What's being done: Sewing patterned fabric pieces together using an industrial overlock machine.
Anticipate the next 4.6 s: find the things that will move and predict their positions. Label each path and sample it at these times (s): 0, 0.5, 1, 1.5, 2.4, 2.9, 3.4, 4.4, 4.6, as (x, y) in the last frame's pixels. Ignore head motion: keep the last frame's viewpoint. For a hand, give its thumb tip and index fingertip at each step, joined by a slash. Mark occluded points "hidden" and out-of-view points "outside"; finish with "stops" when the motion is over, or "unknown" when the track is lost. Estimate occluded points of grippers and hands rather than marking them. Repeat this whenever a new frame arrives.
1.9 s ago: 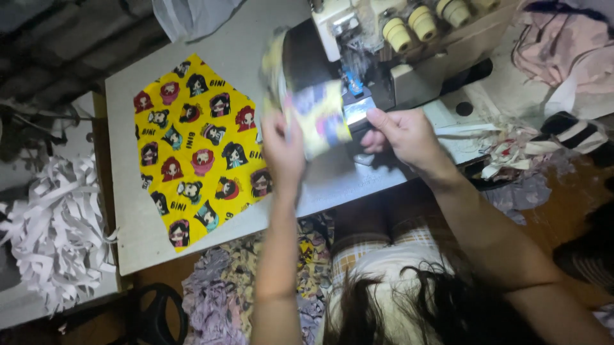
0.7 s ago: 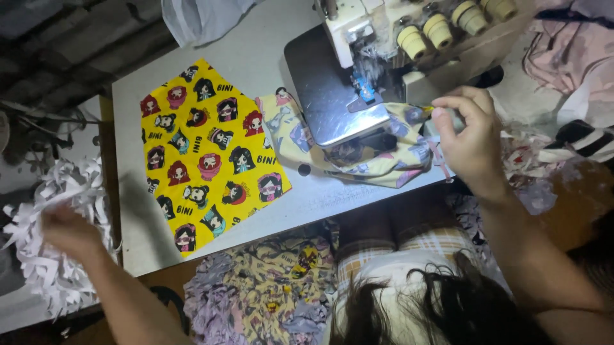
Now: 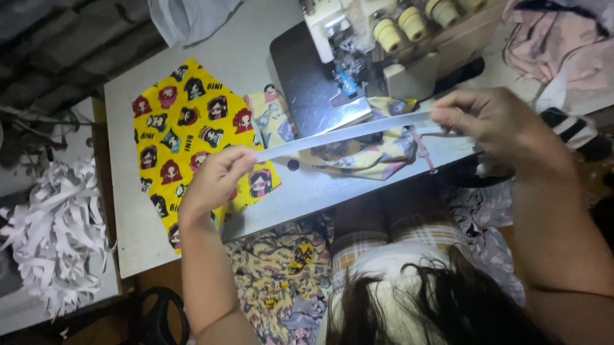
pale yellow printed garment: (350, 158) (350, 158) (350, 158) (350, 158) (350, 158) (332, 159) (355, 174) (310, 187) (311, 188)
white elastic strip: (341, 135) (367, 129) (372, 124) (360, 112) (323, 83) (384, 96) (397, 83) (369, 147) (374, 134)
left hand: (256, 159)/(265, 165) (358, 132)/(356, 132) (367, 126)/(362, 115) (350, 114)/(348, 113) (309, 89)/(309, 96) (317, 173)/(320, 165) (341, 199)/(351, 190) (305, 155)/(300, 156) (301, 144)/(299, 145)
right hand: (435, 115)/(434, 123) (378, 113)/(375, 121) (378, 114)/(372, 118) (370, 106)/(369, 108) (362, 99)/(369, 124) (413, 97)/(410, 113) (431, 108)/(401, 108) (351, 177)/(363, 166) (354, 175)/(363, 155)

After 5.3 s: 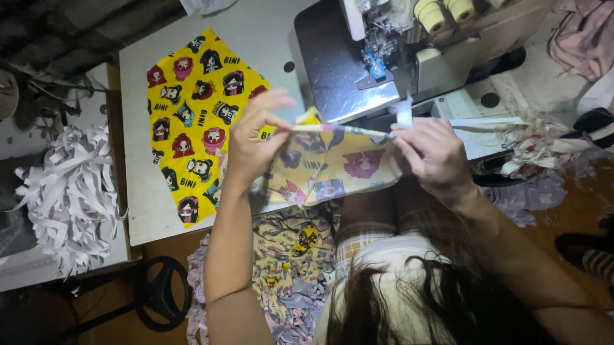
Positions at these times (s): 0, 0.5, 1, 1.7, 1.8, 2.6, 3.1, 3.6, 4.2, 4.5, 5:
pale yellow printed garment: (326, 165) (352, 146) (352, 149) (352, 149) (352, 149) (350, 150) (354, 139) (357, 126) (369, 150) (347, 152) (325, 128)
white elastic strip: (404, 113) (434, 126) (421, 126) (389, 103) (388, 109) (382, 118) (372, 119) (389, 72) (390, 84) stops
left hand: (299, 130)/(292, 129) (355, 65)/(352, 61) (431, 158)/(402, 115) (368, 119)/(347, 88) (370, 116)/(353, 85) (353, 95)/(352, 98) (351, 48)/(347, 50) (338, 81)/(336, 109) (351, 144)/(340, 120) (283, 143)/(274, 155) (278, 159)/(275, 144)
right hand: (392, 140)/(390, 141) (421, 145)/(430, 146) (421, 136)/(435, 122) (412, 117)/(418, 105) (417, 106)/(418, 96) (398, 135)/(398, 134) (390, 98)/(400, 108) (380, 88)/(401, 89) (404, 119)/(348, 143) (402, 243)/(370, 214) (334, 190)/(328, 156)

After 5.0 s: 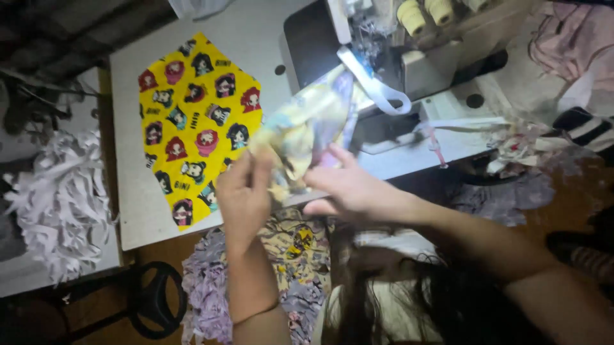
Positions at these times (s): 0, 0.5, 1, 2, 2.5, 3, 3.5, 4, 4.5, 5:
pale yellow printed garment: (312, 129) (299, 129) (341, 133) (354, 128) (326, 102) (342, 105) (359, 129) (331, 127) (335, 134) (358, 129)
white elastic strip: (374, 86) (373, 95) (358, 111) (365, 103) (331, 88) (352, 110) (379, 110) (310, 103) (311, 113) (372, 99)
left hand: (265, 161)/(263, 145) (280, 172)/(288, 176) (351, 149)/(348, 133) (359, 156)/(356, 158) (320, 107)/(312, 109) (329, 95)/(321, 86) (349, 114)/(363, 105) (266, 163)/(260, 170) (295, 180)/(290, 171) (338, 142)/(339, 150)
right hand: (322, 190)/(315, 157) (389, 130)/(390, 123) (361, 159)/(342, 147) (389, 137)/(382, 135) (378, 137)/(368, 136) (379, 147)/(367, 143) (399, 155)/(391, 147) (372, 172)/(354, 135) (385, 164)/(386, 165) (391, 150)/(382, 147)

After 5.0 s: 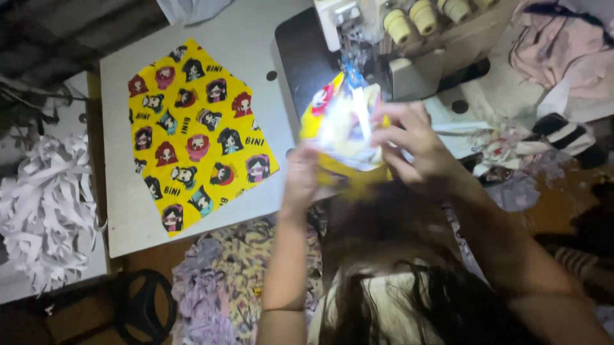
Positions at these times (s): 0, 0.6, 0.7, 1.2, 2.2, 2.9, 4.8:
pale yellow printed garment: (345, 134) (321, 106) (327, 106) (342, 118) (315, 116) (338, 195) hidden
white elastic strip: (358, 105) (334, 96) (346, 99) (367, 109) hidden hidden hidden
yellow cartoon-print fabric piece: (198, 136) (198, 136) (198, 136) (198, 136) (198, 136) (198, 136) (281, 199)
left hand: (327, 147)/(328, 155) (316, 122)/(302, 126) (345, 145)/(329, 147) (335, 128)/(337, 132) (316, 116)/(316, 97) (316, 160)/(338, 146) (177, 161)/(149, 155)
right hand: (378, 154)/(369, 150) (362, 110)/(351, 108) (364, 122)/(351, 114) (379, 170)/(370, 172) (361, 123)/(350, 125) (381, 153)/(380, 150) (365, 123)/(364, 130)

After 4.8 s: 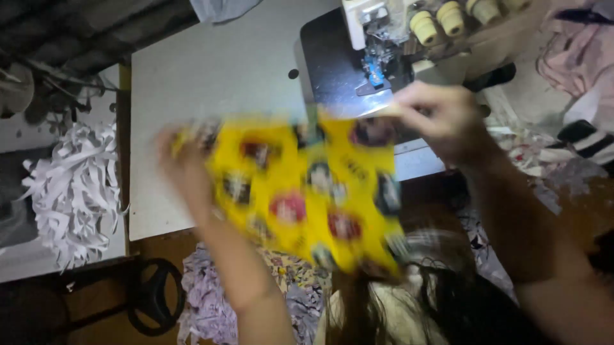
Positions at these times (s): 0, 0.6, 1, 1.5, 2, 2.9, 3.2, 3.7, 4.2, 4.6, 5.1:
yellow cartoon-print fabric piece: (302, 187) (340, 152) (347, 151) (347, 151) (347, 151) (391, 90) (389, 94) (392, 113) (276, 141) (320, 177) (422, 178)
yellow cartoon-print fabric piece: hidden hidden (354, 153) (229, 253) (322, 259) (365, 148) (366, 147) (352, 147) (346, 115) (351, 145) (437, 161)
left hand: (203, 145)/(178, 137) (348, 106)/(360, 85) (328, 173)/(337, 169) (150, 283)/(152, 282) (255, 264)/(259, 256) (374, 83)/(365, 79) (371, 92)/(362, 73) (336, 162)/(317, 131) (366, 87)/(343, 65) (353, 153)/(362, 153) (378, 169)/(388, 163)
right hand: (392, 116)/(390, 125) (397, 75)/(400, 93) (425, 93)/(414, 109) (408, 214)/(420, 215) (389, 245)/(399, 241) (393, 148)/(405, 156) (396, 156)/(407, 165) (392, 172)/(401, 184) (375, 130)/(372, 135) (405, 107)/(389, 116) (442, 132)/(437, 111)

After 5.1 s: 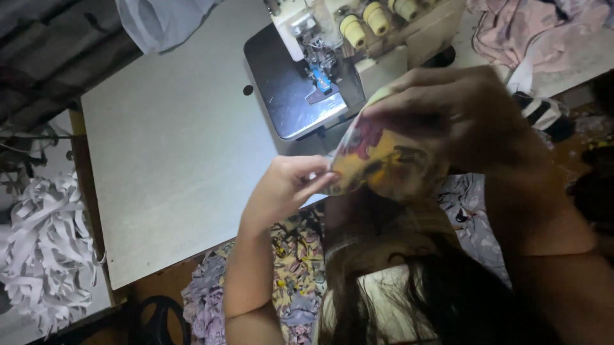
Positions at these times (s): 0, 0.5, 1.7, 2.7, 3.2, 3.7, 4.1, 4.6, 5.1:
yellow cartoon-print fabric piece: (376, 175) (319, 199) (313, 213) (263, 173) (258, 172) (262, 171) (314, 189) (313, 164) hidden
yellow cartoon-print fabric piece: (384, 158) (272, 182) (318, 145) (318, 152) (318, 155) (312, 137) (310, 132) (284, 102) (355, 152)
narrow white ribbon strip: (428, 118) (428, 118) (428, 118) (357, 91) (343, 94) (349, 91) (371, 100) (371, 100) hidden
left hand: (334, 174)/(343, 166) (268, 162)/(251, 141) (321, 133)/(301, 105) (336, 116)/(327, 114) (328, 115)/(325, 112) (339, 131)/(337, 126) (266, 177)/(262, 181) (282, 91)/(268, 75) (355, 168)/(334, 126)
right hand: (379, 131)/(369, 113) (329, 169)/(326, 119) (346, 152)/(353, 151) (373, 106)/(366, 105) (365, 79)/(360, 79) (366, 92)/(356, 79) (340, 160)/(350, 168) (324, 144)/(317, 136) (370, 125)/(362, 132)

